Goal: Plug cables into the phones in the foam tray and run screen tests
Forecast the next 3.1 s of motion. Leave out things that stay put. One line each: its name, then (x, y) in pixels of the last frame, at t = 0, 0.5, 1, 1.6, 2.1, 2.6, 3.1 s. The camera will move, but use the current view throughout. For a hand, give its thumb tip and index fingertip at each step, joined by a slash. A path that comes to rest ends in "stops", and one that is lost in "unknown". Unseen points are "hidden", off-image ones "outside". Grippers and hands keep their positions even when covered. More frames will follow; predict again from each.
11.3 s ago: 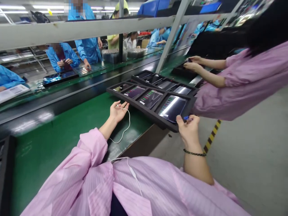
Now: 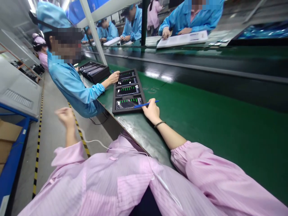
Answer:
black foam phone tray: (128, 91) (129, 91) (129, 91) (129, 92) (149, 103) (167, 113) (197, 129)
blue stylus pen: (146, 104) (149, 105) (149, 106) (149, 106) (202, 126) (254, 156) outside
white earphone cable: (108, 148) (128, 137) (128, 137) (121, 143) (131, 143) (146, 150) (152, 156)
black smartphone: (126, 75) (127, 75) (127, 75) (126, 74) (135, 84) (145, 93) (159, 104)
left hand: (86, 105)/(82, 105) (116, 107)/(114, 108) (113, 105)/(115, 109) (100, 92)/(102, 99) (118, 115)/(122, 119) (135, 102)/(136, 103) (134, 103)/(134, 107)
right hand: (142, 105)/(146, 103) (145, 105)/(149, 104) (147, 106)/(149, 104) (147, 106)/(150, 105) (180, 117)/(191, 116) unknown

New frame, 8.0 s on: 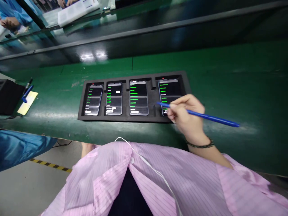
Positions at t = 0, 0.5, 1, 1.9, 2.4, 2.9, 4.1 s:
blue stylus pen: (196, 114) (232, 116) (226, 118) (231, 117) (229, 116) (236, 116) (231, 117)
right hand: (168, 104)/(174, 105) (195, 111)/(203, 119) (192, 112)/(198, 121) (195, 112)/(203, 121) (194, 113)/(202, 120) (198, 110)/(207, 120) (196, 114)/(203, 121)

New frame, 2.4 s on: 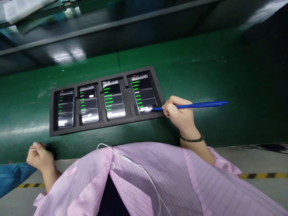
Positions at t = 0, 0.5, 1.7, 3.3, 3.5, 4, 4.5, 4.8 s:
blue stylus pen: (189, 106) (193, 105) (191, 106) (160, 115) (132, 126) (105, 102) (114, 103) (113, 107)
white earphone cable: (108, 146) (108, 147) (108, 146) (105, 147) (104, 148) (112, 140) stops
black smartphone: (66, 109) (66, 109) (66, 109) (66, 109) (66, 109) (74, 104) (67, 102) (73, 109)
left hand: (37, 144)/(45, 146) (36, 144)/(45, 147) (37, 144)/(45, 146) (42, 139)/(38, 145) (62, 121)/(48, 122) (83, 105)/(69, 96) (79, 101)/(54, 90) (85, 109)/(60, 93)
right hand: (164, 107)/(170, 113) (166, 104)/(174, 112) (166, 107)/(171, 114) (148, 108)/(140, 100) (120, 117)/(119, 120) (100, 101)/(94, 104) (104, 108)/(105, 104) (103, 111)/(104, 107)

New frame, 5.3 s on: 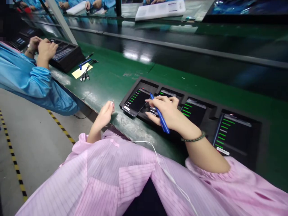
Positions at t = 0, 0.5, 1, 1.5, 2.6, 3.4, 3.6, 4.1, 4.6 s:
blue stylus pen: (159, 113) (156, 104) (154, 106) (153, 105) (142, 114) (142, 109) (146, 105) (145, 108) (145, 108)
white earphone cable: (148, 143) (144, 137) (143, 137) (144, 138) (143, 137) stops
left hand: (112, 100)/(112, 108) (123, 115)/(121, 119) (122, 115)/(122, 121) (124, 117)/(122, 123) (123, 115)/(122, 122) (124, 111)/(123, 118) stops
right hand: (147, 112)/(149, 109) (144, 102)/(145, 98) (143, 104)/(145, 101) (143, 104)/(146, 101) (138, 111)/(143, 107) (138, 108)/(146, 105) (141, 102)/(149, 99) (140, 104)/(141, 107) (139, 105)/(141, 108)

